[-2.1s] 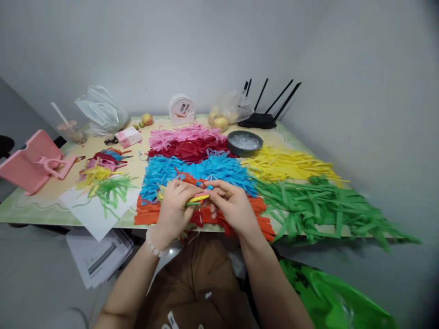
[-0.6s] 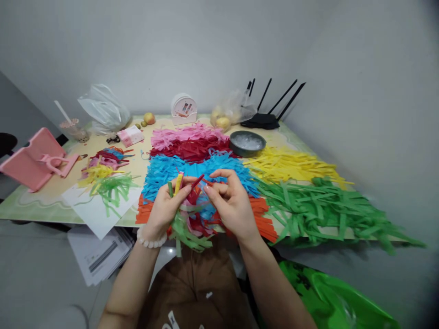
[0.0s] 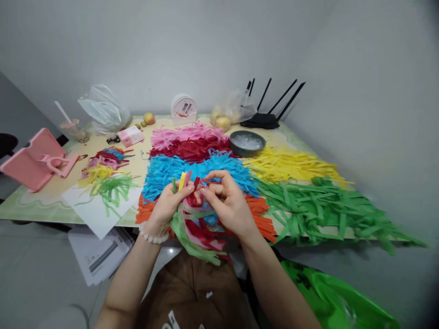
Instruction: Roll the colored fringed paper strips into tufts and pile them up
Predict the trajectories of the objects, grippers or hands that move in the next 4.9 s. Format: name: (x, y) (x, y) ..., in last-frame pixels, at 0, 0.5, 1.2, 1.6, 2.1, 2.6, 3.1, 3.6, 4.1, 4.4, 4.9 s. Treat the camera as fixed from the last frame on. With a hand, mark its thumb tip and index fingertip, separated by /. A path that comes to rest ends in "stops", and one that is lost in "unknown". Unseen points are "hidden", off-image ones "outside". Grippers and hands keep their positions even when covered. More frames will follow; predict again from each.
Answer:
bunch of multicolored paper tufts: (195, 219) (197, 214) (195, 211) (197, 209) (177, 193) (187, 205) (184, 207) (191, 205) (189, 202) (189, 205) (187, 208)
needle with white string: (204, 184) (201, 183) (203, 184) (205, 179) (233, 144) (196, 169) (193, 184) (198, 186) (229, 162) (197, 177) (196, 185)
left hand: (199, 186)/(196, 199) (204, 189)/(200, 197) (199, 181)/(192, 190) (205, 184)/(194, 194) (181, 164)/(182, 165) (189, 182)/(192, 187) (187, 183)/(187, 179) (190, 193)/(197, 194) (186, 183)/(191, 178) (196, 189)/(198, 190) (187, 182)/(189, 179)
right hand: (202, 189)/(204, 183) (198, 186)/(201, 189) (200, 186)/(200, 191) (200, 179)/(202, 183) (240, 139)/(235, 139) (194, 173)/(188, 173) (195, 189)/(189, 186) (192, 188)/(191, 179) (228, 161)/(231, 162) (193, 180)/(191, 180) (195, 189)/(193, 194)

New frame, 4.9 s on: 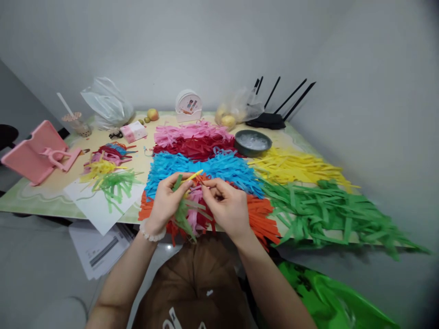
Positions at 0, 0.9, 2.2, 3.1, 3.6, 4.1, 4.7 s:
needle with white string: (204, 184) (208, 184) (207, 180) (205, 169) (201, 180) stops
left hand: (195, 181)/(196, 177) (193, 181)/(197, 176) (192, 191)/(199, 194) (195, 182)/(199, 184) (190, 179)/(192, 173) (190, 182)/(195, 174) (195, 190)/(199, 187)
right hand: (203, 188)/(200, 193) (207, 186)/(208, 194) (203, 181)/(206, 182) (204, 171)/(205, 173) (201, 184)/(198, 188) (198, 184)/(202, 186) (199, 181)/(199, 183)

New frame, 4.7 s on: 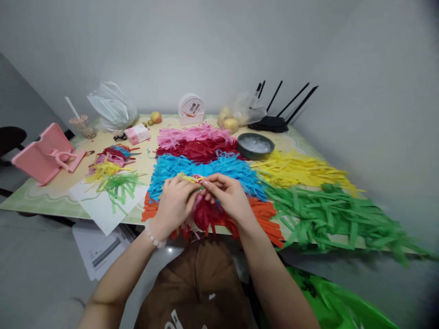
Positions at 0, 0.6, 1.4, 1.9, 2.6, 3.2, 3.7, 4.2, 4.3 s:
bunch of multicolored paper tufts: (115, 171) (115, 171) (115, 171) (115, 171) (108, 167) (113, 158) stops
needle with white string: (203, 182) (202, 185) (258, 172) (239, 184) stops
left hand: (199, 191)/(202, 189) (199, 189)/(203, 185) (131, 169)/(132, 173) (113, 195)/(117, 195) (120, 176)/(124, 175) (129, 163)/(133, 163) (132, 157)/(134, 157) (133, 150)/(130, 150) (131, 148)/(129, 149)
right hand: (203, 183)/(202, 184) (202, 188)/(200, 188) (256, 170)/(266, 172) (238, 177)/(245, 181) (236, 180)/(242, 183) stops

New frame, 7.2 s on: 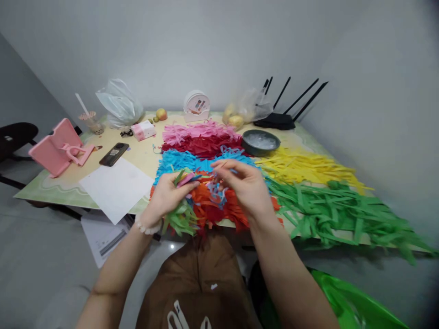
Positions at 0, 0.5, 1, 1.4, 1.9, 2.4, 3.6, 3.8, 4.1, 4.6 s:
bunch of multicolored paper tufts: (187, 201) (163, 177) (184, 207) (181, 203) (181, 204) (183, 203) (185, 199) (178, 193) (166, 182) (173, 201)
needle with white string: (216, 169) (280, 135) (201, 168) (202, 179) (202, 180) (203, 180) (206, 172) (244, 148) (226, 148) (191, 163)
left hand: (198, 181)/(185, 190) (173, 158)/(168, 157) (199, 184)/(197, 182) (192, 181)/(190, 174) (192, 181)/(190, 176) (192, 180)/(191, 176) (199, 182)/(195, 190) (190, 175)/(186, 181) (178, 160)/(178, 160) (181, 175)/(182, 181)
right hand: (220, 165)/(222, 171) (282, 132)/(281, 135) (201, 169)/(203, 173) (204, 184)/(198, 185) (204, 184)/(200, 187) (205, 184)/(201, 187) (202, 171)/(204, 174) (260, 136)/(258, 145) (228, 148)/(229, 149) (191, 165)/(190, 166)

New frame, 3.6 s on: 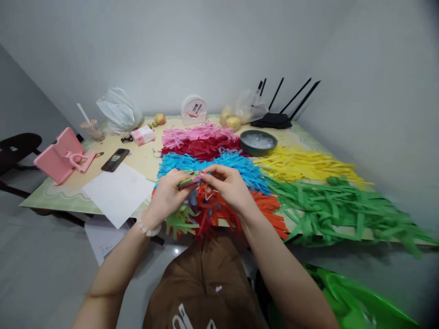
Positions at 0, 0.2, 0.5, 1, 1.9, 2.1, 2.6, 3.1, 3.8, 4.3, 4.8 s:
bunch of multicolored paper tufts: (185, 201) (179, 195) (166, 185) (173, 203) (173, 202) (173, 203) (176, 203) (178, 200) (168, 191) (168, 204) (170, 205)
needle with white string: (204, 174) (239, 149) (222, 150) (189, 166) (189, 179) (189, 178) (190, 178) (191, 177) (211, 153) (184, 169) (189, 181)
left hand: (197, 184)/(194, 192) (189, 177)/(186, 184) (177, 164)/(177, 163) (180, 178)/(182, 184) (181, 179)/(181, 175) (180, 180)/(181, 174) (180, 181)/(180, 182) (184, 183)/(186, 186) (176, 168)/(178, 166) (177, 179)/(179, 185) (178, 181)/(180, 178)
right hand: (200, 173)/(202, 176) (253, 137)/(253, 146) (224, 150)/(225, 151) (189, 168)/(188, 169) (190, 184)/(187, 187) (190, 184)/(188, 189) (189, 183)/(189, 188) (190, 180)/(194, 170) (213, 150)/(214, 152) (189, 169)/(182, 169) (191, 187)/(184, 182)

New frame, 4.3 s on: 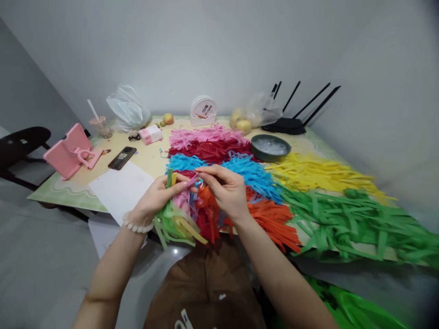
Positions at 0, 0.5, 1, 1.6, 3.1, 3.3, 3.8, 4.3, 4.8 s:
bunch of multicolored paper tufts: (180, 208) (181, 209) (187, 207) (178, 200) (190, 209) (191, 209) (190, 206) (185, 205) (185, 207)
needle with white string: (198, 173) (202, 185) (204, 186) (236, 162) (203, 187) (203, 183) (194, 177) (200, 180) (196, 185)
left hand: (190, 183)/(191, 189) (191, 186)/(192, 182) (192, 195)/(199, 194) (183, 177)/(187, 179) (189, 194)/(195, 192) (194, 194)/(195, 196) (190, 189)/(197, 190) (184, 181)/(186, 180) (185, 186)/(187, 182)
right hand: (203, 174)/(196, 173) (204, 192)/(197, 187) (199, 190)/(199, 181) (235, 163)/(235, 164) (197, 188)/(200, 178) (206, 179)/(207, 184) (197, 185)/(191, 180) (202, 185)/(198, 184) (193, 190)/(197, 186)

